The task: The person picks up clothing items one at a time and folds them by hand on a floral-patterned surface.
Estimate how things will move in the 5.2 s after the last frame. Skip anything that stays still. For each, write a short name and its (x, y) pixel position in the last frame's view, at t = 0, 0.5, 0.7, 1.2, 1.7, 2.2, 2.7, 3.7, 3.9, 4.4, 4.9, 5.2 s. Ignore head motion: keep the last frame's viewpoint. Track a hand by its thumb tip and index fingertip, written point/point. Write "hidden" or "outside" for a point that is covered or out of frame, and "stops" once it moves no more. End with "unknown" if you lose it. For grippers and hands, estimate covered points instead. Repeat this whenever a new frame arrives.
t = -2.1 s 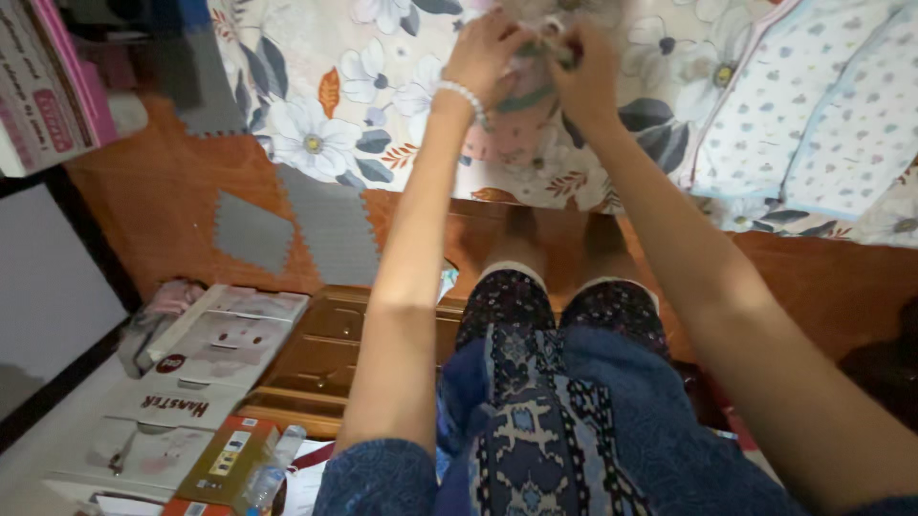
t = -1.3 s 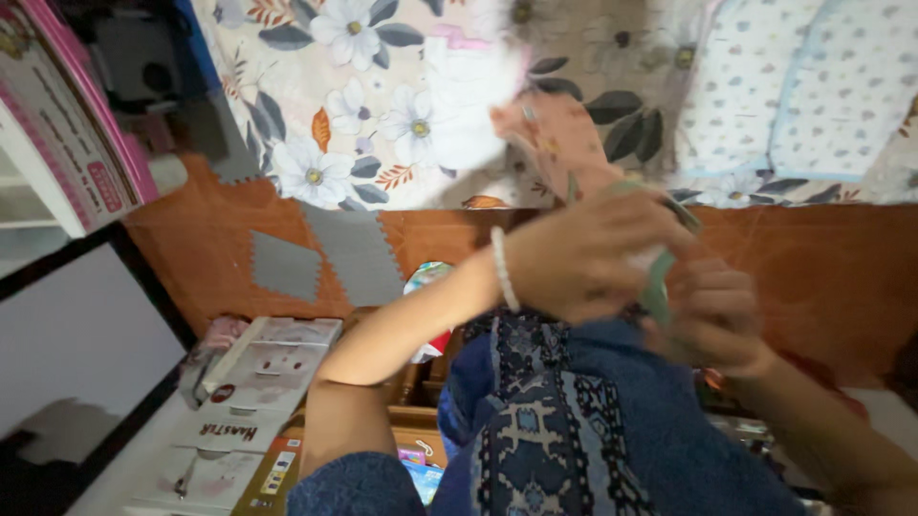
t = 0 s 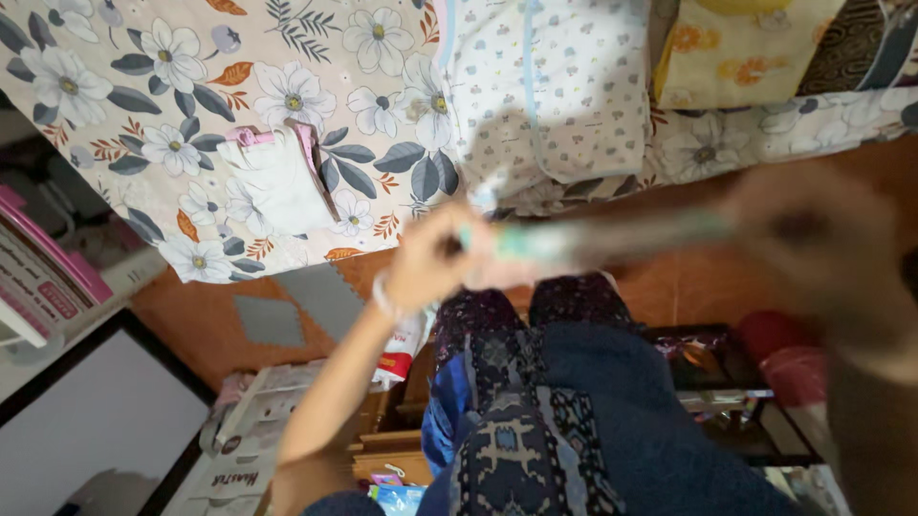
peach dinosaur-print tank top: (588, 239) (529, 100) (525, 108) (522, 126) (501, 112) (501, 112) (501, 112) (501, 112) (501, 112) (501, 112) hidden hidden
white tank top: (275, 182) (275, 182) (275, 182) (275, 182) (275, 182) (269, 184) (305, 245) (552, 122) (539, 85) (547, 99) (566, 105) (566, 105)
pink tank top: (255, 138) (255, 138) (255, 138) (255, 138) (255, 138) (255, 138) (255, 138) (255, 138) (255, 138) (255, 138) (255, 138) (288, 169)
left hand: (490, 248)/(480, 223) (462, 59)/(440, 46) (473, 120)/(451, 98) (442, 134)/(434, 127) (244, 173)/(219, 160) (243, 194)/(230, 191) (274, 330)/(253, 334) (480, 71)/(470, 67) outside (487, 137)/(459, 102) (342, 156)/(336, 146) (278, 141)/(252, 133)
right hand: (731, 223)/(746, 213) (588, 31)/(600, 15) (577, 144)/(579, 111) (585, 154)/(598, 111) (359, 144)/(348, 133) (305, 144)/(313, 139) (406, 299)/(408, 272) (661, 10)/(664, 28) unknown

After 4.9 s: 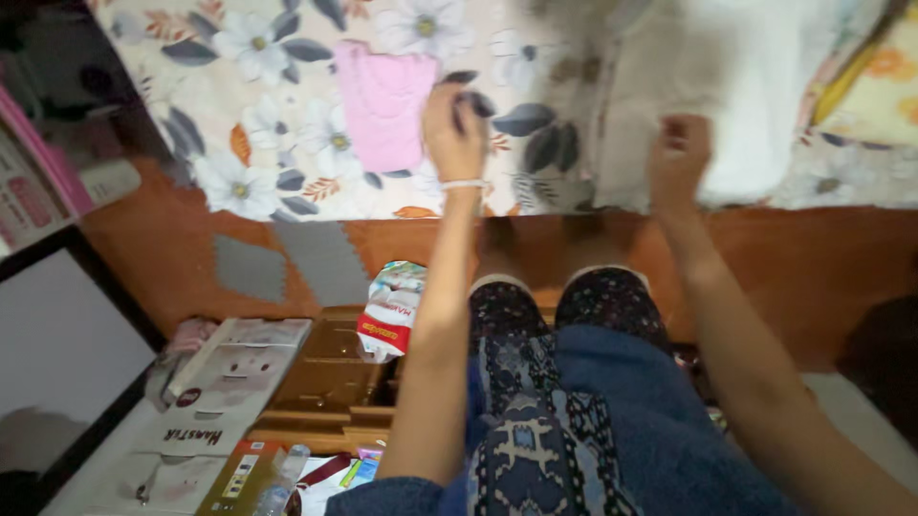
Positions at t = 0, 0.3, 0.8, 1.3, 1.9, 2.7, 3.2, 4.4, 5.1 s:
pink tank top: (387, 107) (399, 96) (415, 170) (637, 398) outside outside (892, 98) (768, 79) (739, 96)
left hand: (465, 98)/(460, 83) (368, 57)/(336, 37) (416, 242)/(414, 236) (564, 435)/(536, 418) outside (772, 467)/(722, 455) (739, 24)/(712, 46) (720, 64)/(716, 57) (622, 54)/(618, 53)
right hand: (665, 128)/(667, 121) (449, 62)/(461, 40) (536, 196)/(536, 156) (764, 476)/(782, 449) outside outside outside (745, 82)/(744, 57) (808, 72)/(781, 54)

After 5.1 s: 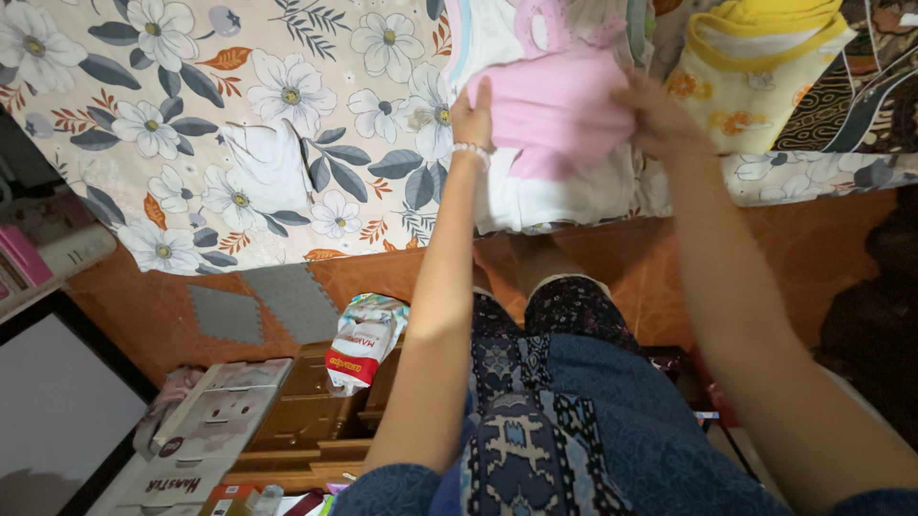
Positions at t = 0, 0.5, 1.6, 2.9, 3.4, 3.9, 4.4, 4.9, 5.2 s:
pink tank top: (556, 107) (573, 86) (565, 153) stops
white thin-strap undershirt: (268, 166) (268, 166) (268, 166) (298, 454) (568, 386) (337, 152) (318, 100) (331, 95) (316, 106)
left hand: (485, 82)/(487, 81) (535, 125)/(529, 118) (262, 181)/(252, 166) outside outside (131, 72)/(142, 67) (285, 162)/(282, 147) (287, 144)/(286, 137) (284, 165)/(280, 149)
right hand: (624, 78)/(611, 65) (601, 107)/(607, 98) (390, 132)/(391, 124) (375, 461)/(358, 425) (710, 384)/(746, 350) (330, 286)/(289, 253) (392, 189)/(386, 175) (411, 106)/(403, 100) (375, 166)/(368, 133)

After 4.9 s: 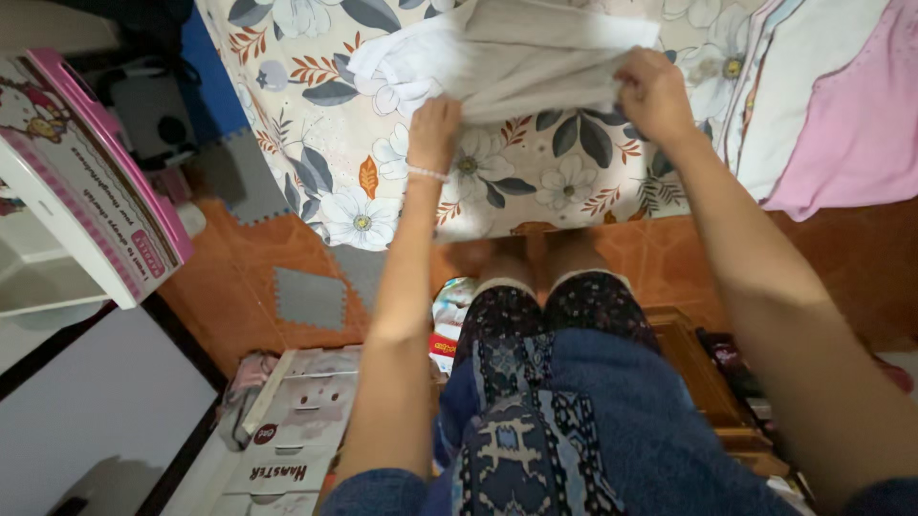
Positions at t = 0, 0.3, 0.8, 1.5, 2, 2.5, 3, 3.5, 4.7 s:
white thin-strap undershirt: (524, 64) (520, 76) (529, 101) (592, 77) (552, 110) (552, 94) (552, 90) (551, 94) (551, 118)
left hand: (454, 117)/(454, 109) (466, 140)/(469, 122) (445, 157)/(451, 131) (434, 128)/(442, 125) (482, 202)/(487, 193) (469, 149)/(464, 147) (472, 134)/(465, 124) (515, 160)/(524, 131) (474, 208)/(477, 202)
right hand: (625, 80)/(620, 72) (570, 146)/(574, 109) (630, 122)/(630, 108) (763, 94)/(765, 92) (661, 182)/(645, 167) (655, 104)/(663, 114) (642, 119)/(667, 117) (662, 122)/(665, 125) (646, 190)/(649, 185)

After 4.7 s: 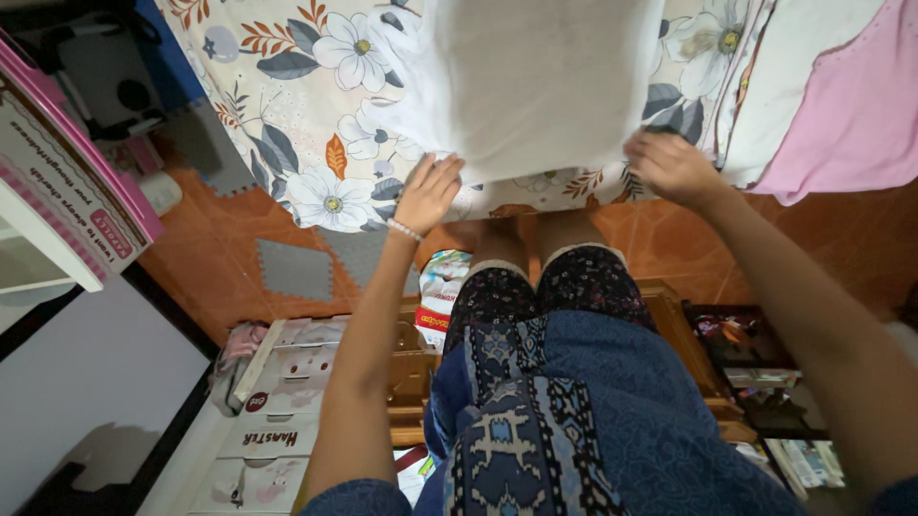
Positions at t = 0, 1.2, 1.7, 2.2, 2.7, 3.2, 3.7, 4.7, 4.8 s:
white thin-strap undershirt: (534, 83) (538, 61) (531, 70) (521, 72) (529, 69) (526, 85) (525, 80) (455, 78) (457, 79)
left hand: (452, 183)/(455, 177) (449, 114)/(437, 109) (459, 143)/(457, 117) (350, 68)/(349, 52) (447, 22)/outside (442, 98)/(448, 85) (486, 98)/(464, 45) (503, 53)/(508, 35) (516, 58)/(509, 45)
right hand: (634, 162)/(637, 157) (648, 78)/(656, 76) (639, 102)/(645, 68) (645, 3)/outside outside (662, 73)/(658, 70) (588, 78)/(608, 26) (513, 99)/(526, 66) (526, 105)/(534, 65)

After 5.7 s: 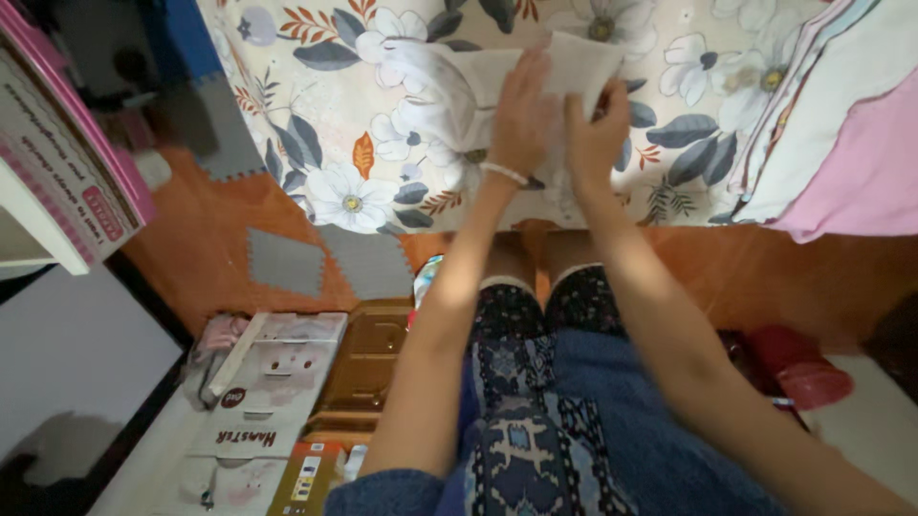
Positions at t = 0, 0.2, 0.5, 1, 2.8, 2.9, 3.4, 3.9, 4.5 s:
white thin-strap undershirt: (502, 89) (510, 71) (479, 79) (454, 66) (392, 84) (380, 88) (379, 131) (381, 126) (389, 128)
left hand: (549, 92)/(546, 53) (486, 71)/(494, 51) (461, 72)/(444, 58) (438, 95)/(445, 77) (348, 90)/(333, 70) (359, 147)/(347, 122) (352, 194)/(346, 178) (342, 100)/(335, 107) (360, 88)/(348, 95)
right hand: (570, 92)/(587, 86) (500, 93)/(520, 80) (484, 127)/(499, 99) (469, 107)/(477, 90) (412, 91)/(413, 67) (423, 135)/(417, 114) (459, 179)/(445, 166) (416, 97)/(401, 93) (410, 112)/(393, 86)

